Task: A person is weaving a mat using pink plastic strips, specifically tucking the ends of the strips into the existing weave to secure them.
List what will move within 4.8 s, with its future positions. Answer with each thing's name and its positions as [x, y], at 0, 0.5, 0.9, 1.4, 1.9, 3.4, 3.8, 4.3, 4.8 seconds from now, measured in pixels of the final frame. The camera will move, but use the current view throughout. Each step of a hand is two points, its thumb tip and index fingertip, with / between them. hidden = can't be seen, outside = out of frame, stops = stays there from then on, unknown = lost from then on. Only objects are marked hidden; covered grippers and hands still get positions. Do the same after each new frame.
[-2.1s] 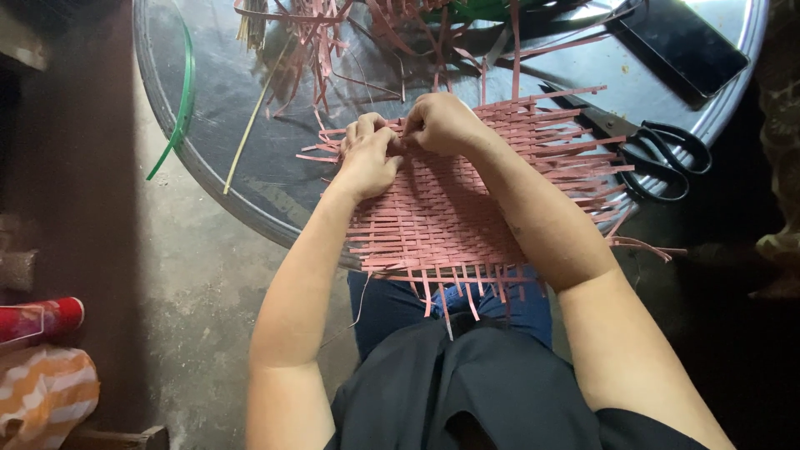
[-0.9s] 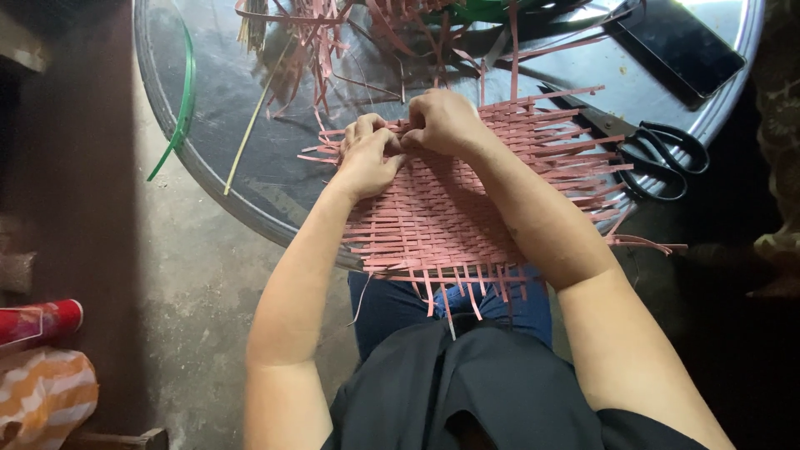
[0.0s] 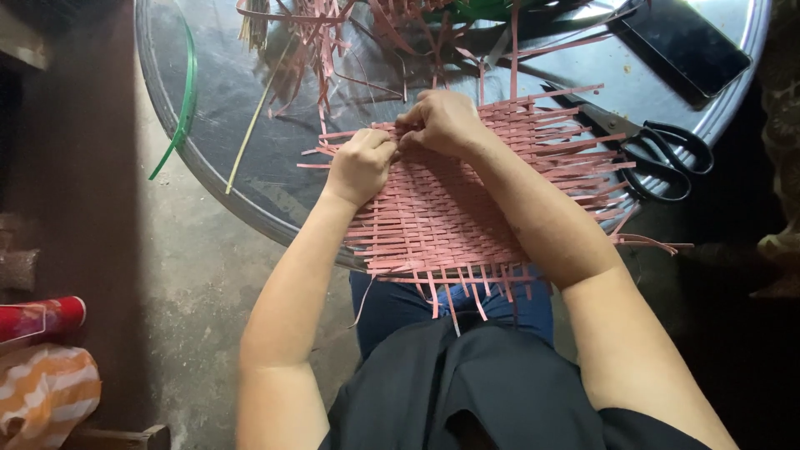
pink woven plastic mat: [450, 194] [449, 193] [449, 192] [447, 193] [446, 193] [454, 193] [463, 187] [456, 190] [462, 183]
left hand: [388, 149]/[387, 153] [384, 154]/[388, 155] [382, 155]/[389, 154] [393, 151]/[395, 152] [397, 161]/[396, 145] [432, 154]/[424, 126] [435, 146]/[424, 120] [446, 200]/[454, 170] [462, 291]/[464, 215]
right hand: [405, 140]/[397, 123] [416, 135]/[402, 133] [408, 140]/[411, 143] [412, 145]/[406, 139] [415, 149]/[402, 129] [459, 52]/[464, 38] [483, 355]/[485, 359] [476, 297]/[477, 291] [476, 283]/[479, 286]

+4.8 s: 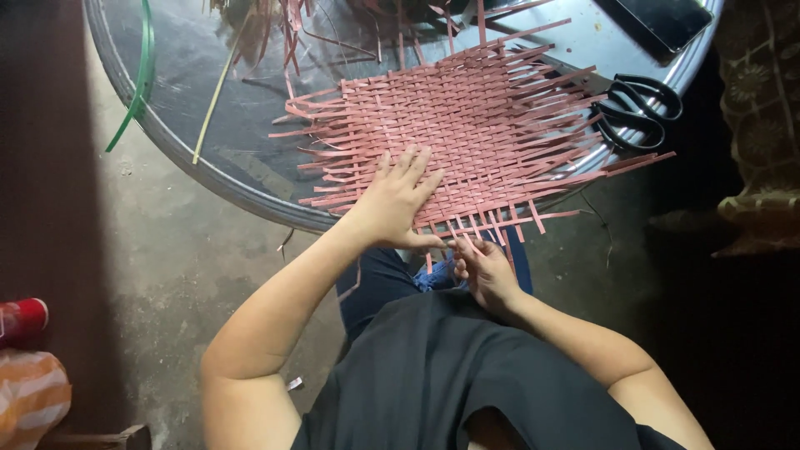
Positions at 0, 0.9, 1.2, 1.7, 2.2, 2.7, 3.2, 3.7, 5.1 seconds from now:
left hand: [442, 248]/[441, 172] [435, 234]/[441, 170] [433, 231]/[441, 175] [432, 233]/[442, 176] [429, 234]/[440, 177] [434, 228]/[439, 174] [436, 221]/[437, 166] stops
right hand: [456, 241]/[459, 244] [450, 235]/[441, 245] [449, 231]/[440, 245] [447, 234]/[439, 247] [442, 235]/[442, 251] [434, 248]/[439, 266] [443, 242]/[440, 254] [445, 237]/[443, 245] [440, 240]/[440, 257]

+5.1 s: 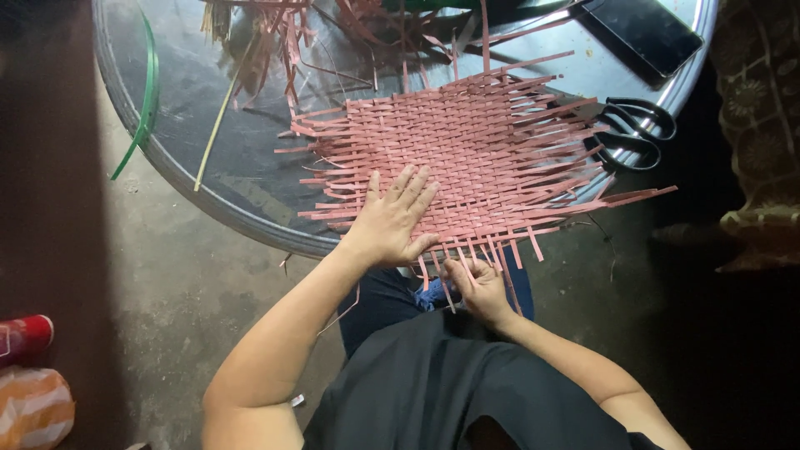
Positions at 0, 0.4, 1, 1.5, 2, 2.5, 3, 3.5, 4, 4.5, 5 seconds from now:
left hand: [439, 241]/[437, 186] [437, 239]/[437, 184] [438, 238]/[435, 184] [438, 239]/[437, 185] [438, 239]/[437, 185] [436, 236]/[434, 184] [436, 185]/[435, 149] [402, 146]/[393, 110] stops
right hand: [441, 260]/[440, 277] [452, 265]/[462, 280] [444, 260]/[445, 277] [450, 264]/[454, 282] [451, 274]/[471, 290] [449, 328]/[449, 315] [554, 295]/[541, 281] [452, 178]/[450, 183] [393, 36]/[394, 47] [375, 41]/[373, 68] [406, 89]/[397, 50]

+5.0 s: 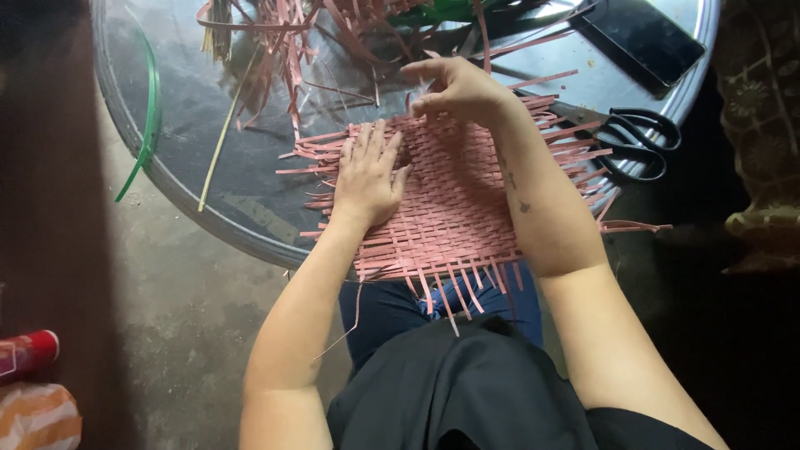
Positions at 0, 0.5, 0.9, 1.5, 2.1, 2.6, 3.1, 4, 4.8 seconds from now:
left hand: [407, 169]/[399, 133] [407, 168]/[398, 134] [401, 135]/[398, 127] [403, 134]/[397, 129] [404, 134]/[399, 130] [401, 139]/[398, 132] [395, 131]/[397, 129] [396, 131]/[398, 130] [407, 142]/[400, 137]
right hand: [410, 110]/[400, 71] [404, 103]/[412, 105] [403, 108]/[411, 99] [405, 111]/[409, 109] [408, 111]/[414, 114] [409, 111]/[409, 112] [412, 90]/[413, 94] [401, 106]/[398, 92] [413, 112]/[407, 108]

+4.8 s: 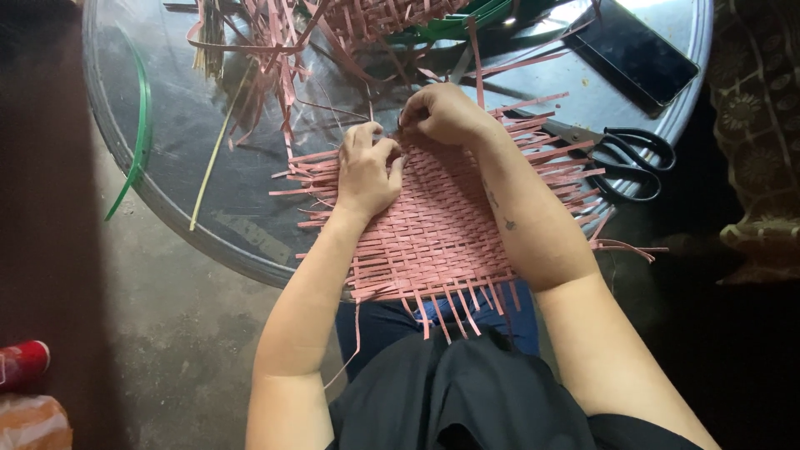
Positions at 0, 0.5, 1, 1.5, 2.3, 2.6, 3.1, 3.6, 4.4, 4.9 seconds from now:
right hand: [409, 131]/[402, 126] [407, 133]/[396, 130] [409, 130]/[391, 107] [403, 137]/[397, 118] [396, 119]/[396, 115] [397, 131]/[394, 114] [396, 125]/[394, 114] [398, 123]/[393, 115] [396, 128]/[390, 114] [408, 131]/[395, 127]

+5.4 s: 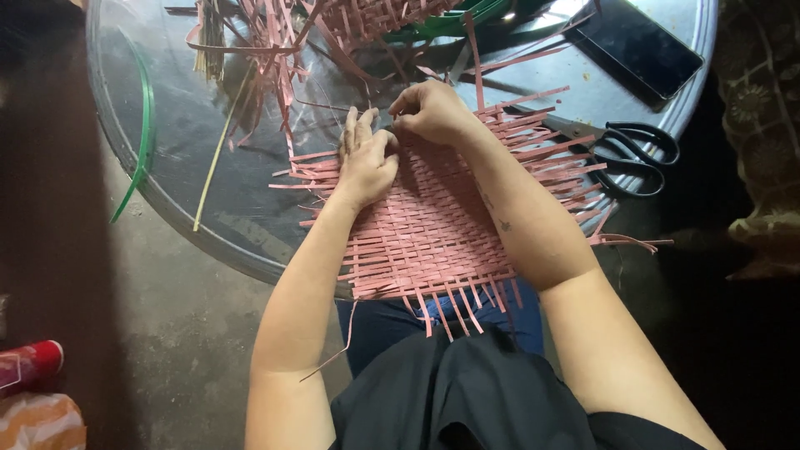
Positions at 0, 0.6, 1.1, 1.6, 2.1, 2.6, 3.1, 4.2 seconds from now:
right hand: [397, 121]/[390, 118] [400, 123]/[390, 123] [410, 125]/[404, 128] [396, 123]/[389, 117] [395, 132]/[390, 121] [393, 135]/[389, 122] [400, 131]/[385, 127] [386, 119]/[391, 111]

